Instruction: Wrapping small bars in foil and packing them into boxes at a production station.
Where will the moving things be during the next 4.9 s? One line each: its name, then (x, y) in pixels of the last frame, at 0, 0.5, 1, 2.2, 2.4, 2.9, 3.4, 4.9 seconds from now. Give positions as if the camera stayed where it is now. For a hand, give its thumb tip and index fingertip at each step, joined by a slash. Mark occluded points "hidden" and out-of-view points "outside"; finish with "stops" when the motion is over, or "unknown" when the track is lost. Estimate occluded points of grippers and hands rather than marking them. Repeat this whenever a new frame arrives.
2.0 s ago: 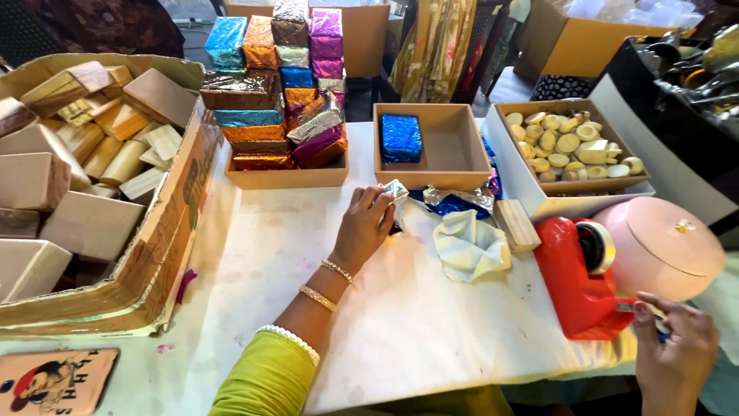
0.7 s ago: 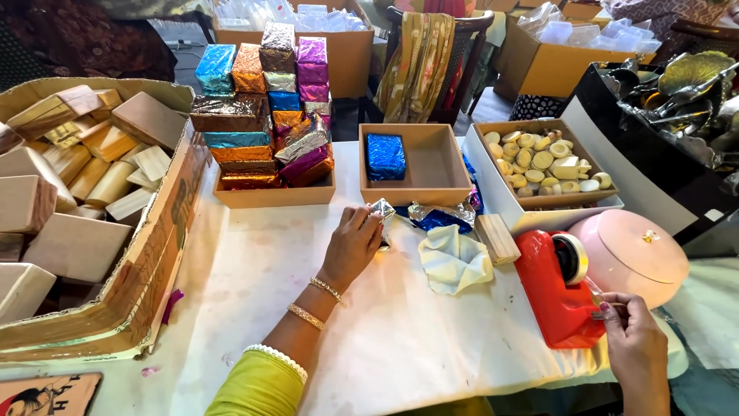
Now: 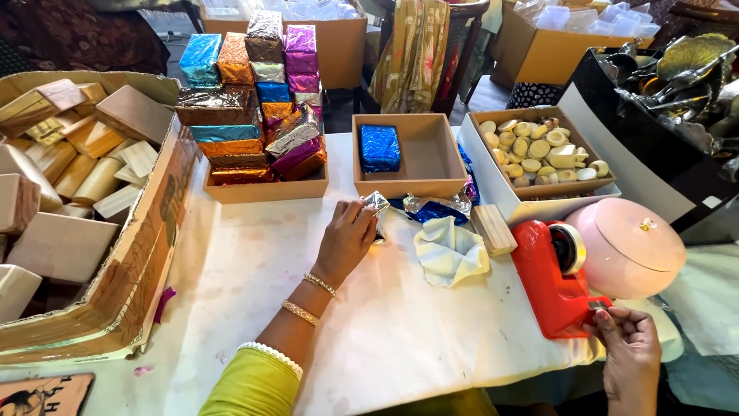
small bar in silver foil: (375, 213) (376, 214) (377, 215) (378, 209) (379, 209) (380, 206) (357, 201) (365, 200)
left hand: (375, 221)/(374, 209) (375, 221)/(374, 209) (377, 224)/(376, 210) (381, 228)/(379, 217) (381, 228)/(379, 216) (378, 223)/(375, 212) (351, 198)/(334, 178) (352, 217)/(352, 183)
right hand: (600, 313)/(608, 315) (559, 321)/(573, 326) (405, 217)/(412, 205) (380, 205)/(388, 191) (381, 204)/(390, 192) (389, 205)/(390, 195) (384, 189)/(385, 197) (365, 207)/(365, 186)

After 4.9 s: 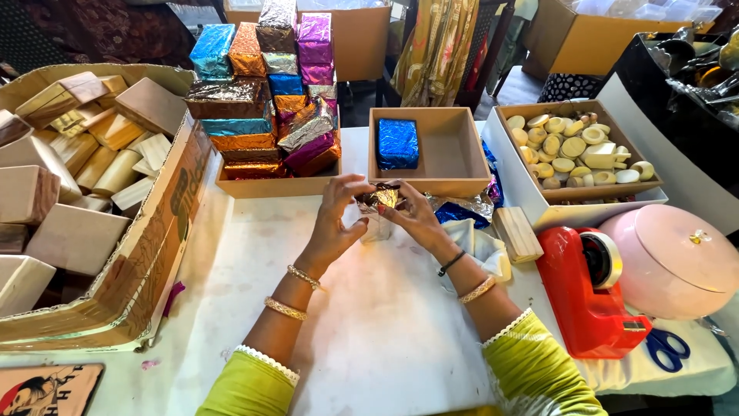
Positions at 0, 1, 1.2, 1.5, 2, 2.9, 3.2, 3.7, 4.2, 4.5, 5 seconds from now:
small bar in silver foil: (379, 202) (378, 209) (379, 210) (375, 211) (369, 209) (371, 212) (368, 212) (359, 211) (364, 212) (369, 218) (375, 214)
left hand: (365, 219)/(366, 184) (374, 212)/(369, 206) (372, 208)/(370, 202) (355, 199)/(362, 190) (370, 214)/(359, 180) (369, 211)/(369, 195) (365, 206)/(367, 197) (347, 214)/(342, 205) (355, 214)/(349, 215) (358, 219)/(358, 211) (368, 228)/(373, 211)
right hand: (379, 209)/(380, 187) (369, 227)/(371, 198) (369, 225)/(372, 200) (371, 220)/(372, 202) (372, 218)/(372, 201) (380, 211)/(393, 189) (372, 217)/(382, 205) (376, 216)/(370, 203) (374, 218)/(368, 206) (380, 215)/(377, 199) (384, 201)/(379, 184)

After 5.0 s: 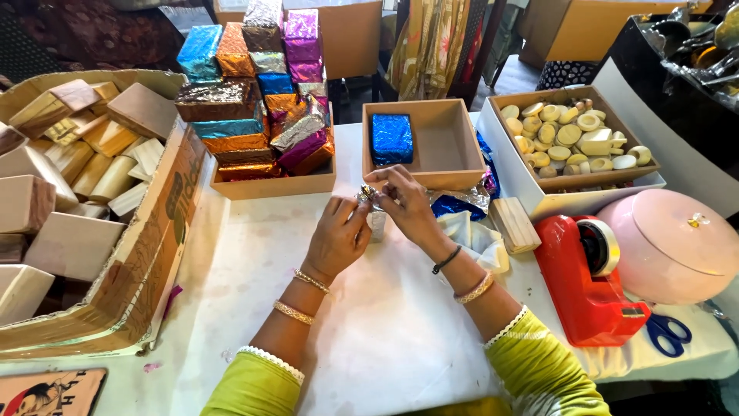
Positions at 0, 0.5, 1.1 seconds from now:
right hand: (380, 193)/(374, 176) (379, 175)/(376, 167) (374, 193)/(375, 179)

